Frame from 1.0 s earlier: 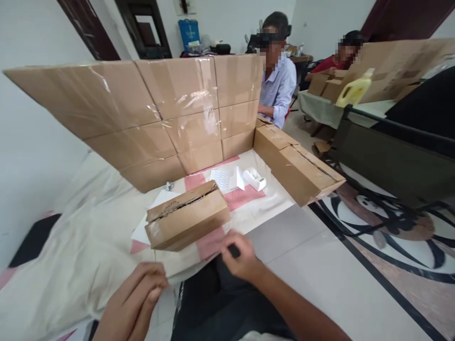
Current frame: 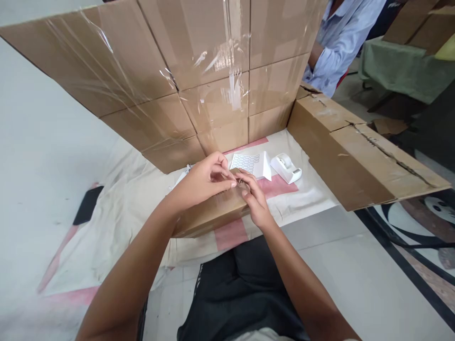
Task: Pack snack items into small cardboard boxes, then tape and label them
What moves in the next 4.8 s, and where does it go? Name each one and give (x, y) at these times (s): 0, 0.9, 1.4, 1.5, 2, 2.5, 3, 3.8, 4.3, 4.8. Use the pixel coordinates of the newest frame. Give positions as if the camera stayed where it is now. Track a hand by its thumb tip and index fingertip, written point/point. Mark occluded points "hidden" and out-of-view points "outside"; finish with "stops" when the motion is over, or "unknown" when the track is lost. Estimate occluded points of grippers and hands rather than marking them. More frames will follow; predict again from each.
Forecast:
small taped cardboard box: (211, 208) (209, 207) (210, 206) (209, 207) (207, 206) (200, 211) (191, 216) stops
sheet of sticker labels: (250, 165) (250, 165) (250, 165) (250, 165) (250, 165) (256, 167) (287, 201) (285, 233) (280, 237) (297, 225)
left hand: (236, 182)/(224, 173) (235, 187)/(227, 177) (237, 180)/(225, 182) (233, 174)/(223, 182) (211, 224)/(210, 189) unknown
right hand: (243, 190)/(235, 175) (244, 189)/(250, 163) (244, 190)/(249, 165) (242, 190)/(247, 165) (256, 181)/(255, 165) (273, 171)/(268, 170) (313, 196)/(312, 184) (287, 246)/(297, 249) (294, 251)/(289, 251) (340, 231)/(313, 239)

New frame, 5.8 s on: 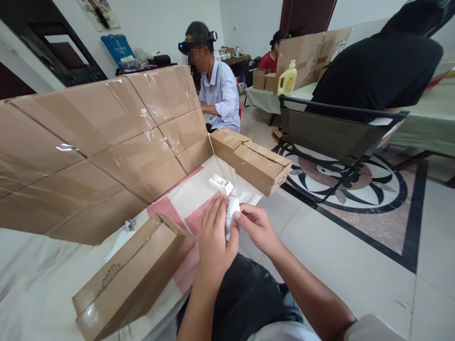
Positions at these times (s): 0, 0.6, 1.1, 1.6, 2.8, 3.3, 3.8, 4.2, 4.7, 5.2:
small taped cardboard box: (132, 277) (132, 277) (132, 277) (132, 277) (132, 277) (132, 277) (144, 268) (136, 279) (130, 275) (133, 271)
sheet of sticker labels: (232, 214) (230, 222) (225, 225) (220, 229) (197, 194) stops
small white sticker label: hidden hidden hidden hidden (200, 248) (200, 261) (208, 242) (199, 246) (180, 249) hidden
left hand: (232, 221)/(228, 197) (228, 225)/(225, 221) (211, 224)/(216, 226) (206, 229)/(212, 229) (192, 250)/(203, 252) unknown
right hand: (236, 213)/(237, 226) (233, 219)/(230, 229) (221, 224)/(221, 233) (216, 230)/(215, 239) (200, 202)/(198, 205) (200, 263)/(201, 264) (207, 241)/(212, 242) (198, 246)/(201, 248) (179, 255)/(181, 257) (185, 257)/(183, 259)

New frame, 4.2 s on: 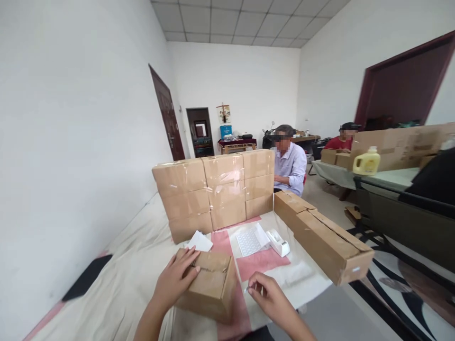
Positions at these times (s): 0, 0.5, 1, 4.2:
small taped cardboard box: (205, 282) (205, 275) (206, 275) (367, 290)
small white sticker label: (251, 289) (236, 281) hidden hidden
left hand: (196, 266)/(200, 251) (198, 273)/(195, 252) (199, 271)/(194, 252) (213, 286)/(210, 278)
right hand: (251, 287)/(252, 293) (234, 285)/(234, 289) (238, 291)/(236, 292) (367, 327)/(407, 318)

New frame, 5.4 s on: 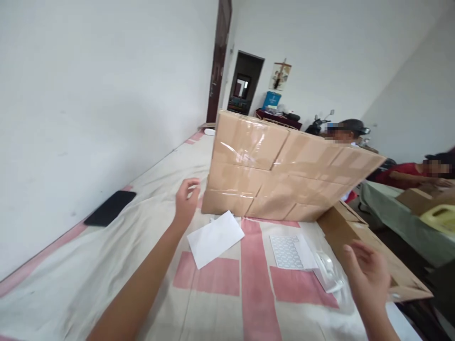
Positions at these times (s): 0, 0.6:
left hand: (199, 187)/(199, 184) (198, 193)/(197, 196)

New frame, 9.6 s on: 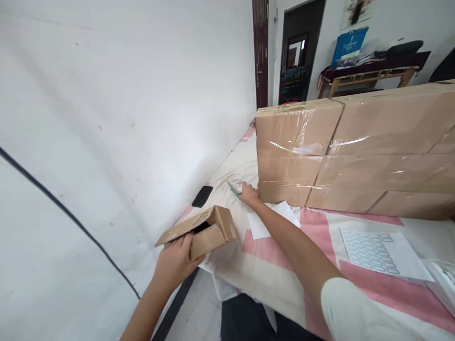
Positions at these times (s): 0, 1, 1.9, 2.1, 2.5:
small cardboard box with open flaps: (199, 233) (346, 322) outside outside outside
blue and yellow snack bag: (235, 188) outside outside outside hidden
left hand: (197, 250)/(192, 236) outside/(336, 308) outside outside (338, 319)/(329, 302)
right hand: (237, 196)/(241, 184) outside/(422, 307) (327, 315)/(323, 323) outside outside

